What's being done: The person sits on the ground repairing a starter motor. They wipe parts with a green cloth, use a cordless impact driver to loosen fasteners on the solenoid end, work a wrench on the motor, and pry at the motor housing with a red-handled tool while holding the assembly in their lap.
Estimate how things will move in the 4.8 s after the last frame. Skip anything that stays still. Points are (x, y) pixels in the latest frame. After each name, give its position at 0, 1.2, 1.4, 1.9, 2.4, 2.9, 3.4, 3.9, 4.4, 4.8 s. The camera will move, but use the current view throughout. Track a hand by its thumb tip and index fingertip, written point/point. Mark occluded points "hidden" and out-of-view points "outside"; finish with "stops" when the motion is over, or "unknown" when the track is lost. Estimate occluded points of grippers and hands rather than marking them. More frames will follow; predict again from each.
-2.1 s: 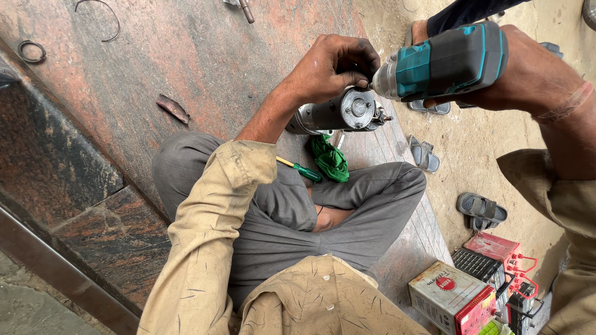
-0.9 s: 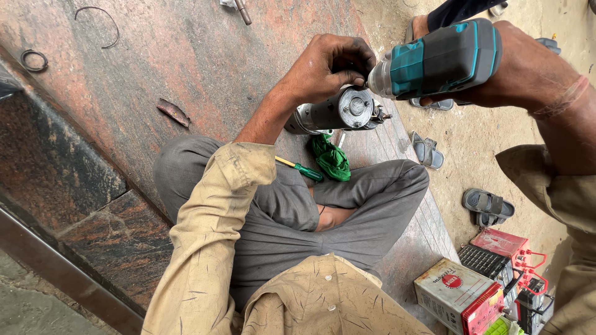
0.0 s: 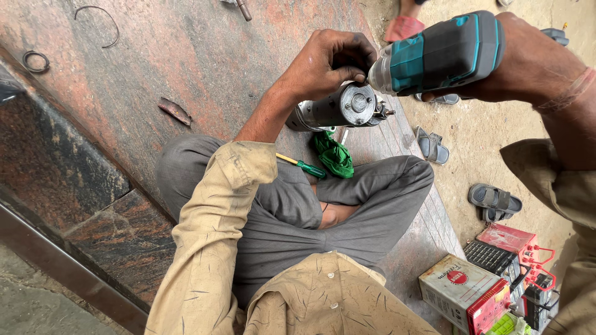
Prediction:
teal cordless impact driver: (440, 56) (439, 65) (438, 64) (445, 73) (446, 62) (461, 58) (482, 135) (446, 165) (427, 130) (424, 117)
starter motor with silver end cap: (344, 107) (361, 107) (362, 107) (364, 110) (368, 107) (381, 110) (381, 110) (381, 110) (381, 110) (363, 107)
dark metal driver socket bit: (361, 81) (364, 85) (362, 86) (371, 90) (369, 88) (376, 86) (399, 121) (377, 134) (356, 129) hidden
left hand: (359, 76)/(371, 62) (357, 131)/(367, 90) (356, 132)/(369, 89) (358, 134)/(376, 93) (365, 128)/(381, 86) (382, 92)/(394, 81) (395, 123)/(413, 107) (374, 134)/(406, 107) (352, 138)/(376, 105) (346, 138)/(372, 93)
right hand: (436, 102)/(421, 59) (436, 99)/(423, 67) (438, 97)/(428, 65) (458, 82)/(427, 53) (454, 73)/(425, 49) (471, 82)/(447, 48) (440, 169)/(440, 136) (403, 187)/(408, 161) (406, 169)/(411, 133) (409, 156)/(404, 124)

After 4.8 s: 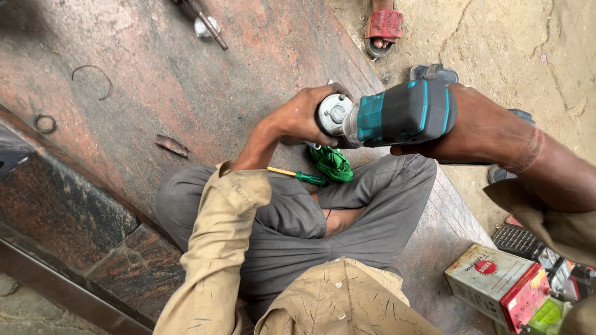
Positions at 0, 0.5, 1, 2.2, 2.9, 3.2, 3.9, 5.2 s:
teal cordless impact driver: (400, 114) (399, 108) (404, 117) (408, 114) (419, 109) (416, 111) (480, 63) (430, 108)
starter motor with silver end cap: (334, 116) (335, 116) (336, 116) (339, 117) (342, 115) (345, 115) (341, 116) (315, 122)
dark metal driver socket bit: hidden hidden hidden hidden hidden (353, 130) (320, 68) hidden
left hand: (333, 145)/(350, 98) (337, 142)/(350, 102) (337, 141)/(351, 102) (340, 143)/(354, 100) (344, 144)/(359, 101) (341, 144)/(345, 126) (339, 151)/(357, 84) (324, 139)/(321, 101)
right hand: (392, 155)/(383, 125) (391, 154)/(380, 124) (427, 132)/(423, 116) (431, 117)/(401, 92) (436, 107)/(399, 79) (436, 109)/(398, 82) (441, 99)/(438, 67) (370, 116)/(378, 105)

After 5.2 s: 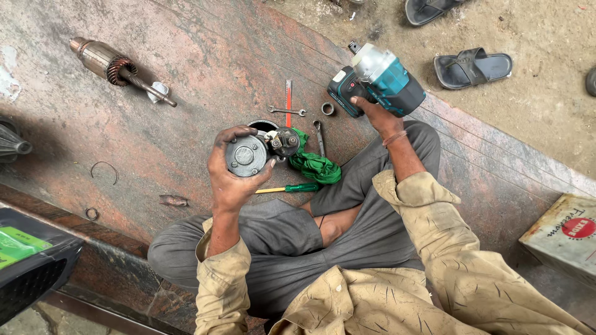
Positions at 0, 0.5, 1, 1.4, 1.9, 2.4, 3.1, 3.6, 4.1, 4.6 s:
teal cordless impact driver: (384, 82) (383, 79) (367, 82) stops
starter motor with silver end cap: (253, 153) (253, 152) (256, 153) (256, 153) (263, 153) stops
green cloth: (315, 164) (315, 164) (315, 164) (308, 158) (281, 123) stops
left hand: (273, 163)/(247, 133) (276, 166)/(250, 130) (278, 166)/(261, 138) (278, 167)/(260, 136) (278, 166)/(260, 137) (281, 173)/(253, 134) (279, 167)/(257, 137) stops
right hand: (348, 97)/(357, 79) (349, 95)/(362, 81) (343, 126)/(375, 99) (318, 167)/(316, 144) (377, 116)/(353, 89) (320, 128)/(281, 130) (316, 121)/(280, 139) (313, 118)/(280, 137) (310, 120)/(280, 138) (314, 113)/(287, 129)

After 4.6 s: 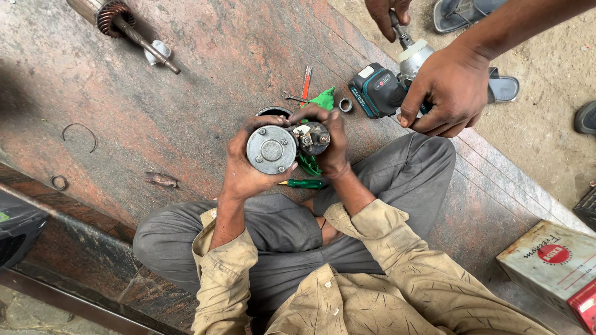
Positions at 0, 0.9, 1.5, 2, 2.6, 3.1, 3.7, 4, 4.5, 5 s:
green cloth: (321, 102) (331, 160) (299, 187) stops
long silver ring wrench: hidden hidden hidden (326, 155) (345, 140) (339, 140) (304, 176) (331, 143) (334, 121) (313, 177)
left hand: (295, 166)/(280, 125) (297, 166)/(279, 119) (291, 174)/(282, 121) (291, 167)/(282, 123) (298, 168)/(276, 124) (298, 168)/(299, 125) (302, 163)/(290, 125) (300, 164)/(287, 117) (298, 164)/(294, 120) (305, 165)/(292, 122)
right hand: (338, 108)/(302, 120) (337, 147)/(348, 126) (317, 134)/(317, 124) (331, 131)/(338, 121) (350, 138)/(343, 135) (343, 137)/(346, 135) (311, 155)/(300, 171) (338, 145)/(329, 157) (338, 120)/(355, 112) (318, 156)/(309, 167)

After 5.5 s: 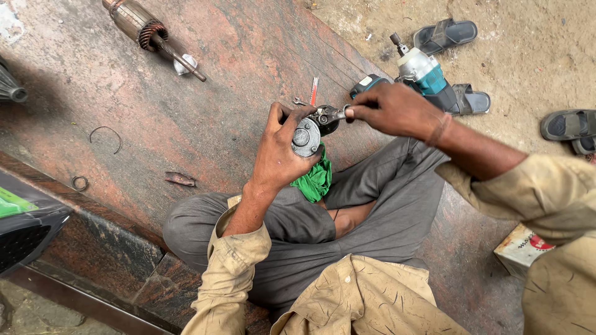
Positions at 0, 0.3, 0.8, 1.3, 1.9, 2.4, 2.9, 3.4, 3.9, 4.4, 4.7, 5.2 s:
long silver ring wrench: (347, 113) (347, 122) (349, 131) (345, 106) (318, 153) (359, 115) (348, 117) (348, 135) (346, 114) (323, 159) (341, 138) (347, 120)
left hand: (319, 150)/(314, 109) (318, 148)/(313, 109) (319, 149)/(312, 109) (318, 149)/(311, 109) (320, 149)/(313, 110) (322, 152)/(297, 96) (318, 151)/(302, 106) (320, 153)/(303, 105) (315, 152)/(306, 107) (319, 153)/(301, 102) (317, 157)/(302, 104) (326, 154)/(314, 113)
right hand: (349, 115)/(354, 115) (343, 119)/(356, 133) (349, 129)/(345, 149) (348, 104)/(360, 102) (324, 132)/(310, 150) (356, 116)/(353, 123) (350, 117)/(364, 118) (346, 139)/(340, 144) (349, 115)/(358, 116) (323, 144)/(314, 165) (340, 139)/(332, 156) (351, 121)/(367, 122)

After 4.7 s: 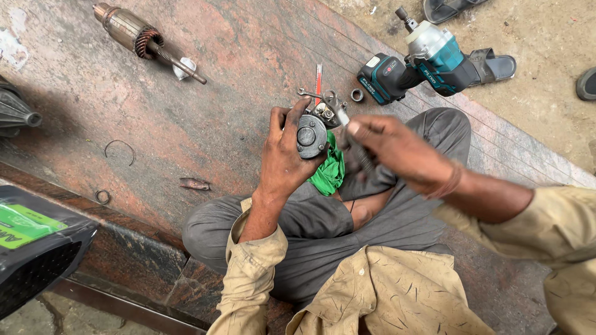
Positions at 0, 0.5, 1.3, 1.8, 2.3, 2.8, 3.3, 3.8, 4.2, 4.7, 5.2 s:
long silver ring wrench: (350, 130) (355, 109) (310, 150) (296, 142) (269, 114) (269, 94) (297, 74) (330, 105) (275, 93) (271, 89) (312, 76)
left hand: (327, 151)/(305, 100) (335, 149)/(318, 108) (328, 193)/(312, 142) (292, 160)/(283, 147) (248, 111)/(252, 109) (255, 77)/(252, 77) (302, 52)/(298, 43) (333, 91)/(331, 80) (260, 72)/(249, 65) (260, 71)/(246, 62) (321, 56)/(320, 34)
right hand: (349, 132)/(342, 149) (360, 109)/(377, 108) (319, 135)/(311, 144) (335, 116)/(346, 98) (321, 131)/(321, 96) (318, 132)/(320, 97) (316, 132)/(320, 96) (319, 131)/(319, 97) (314, 132)/(319, 95) (317, 128)/(316, 99) (305, 125)/(315, 97)

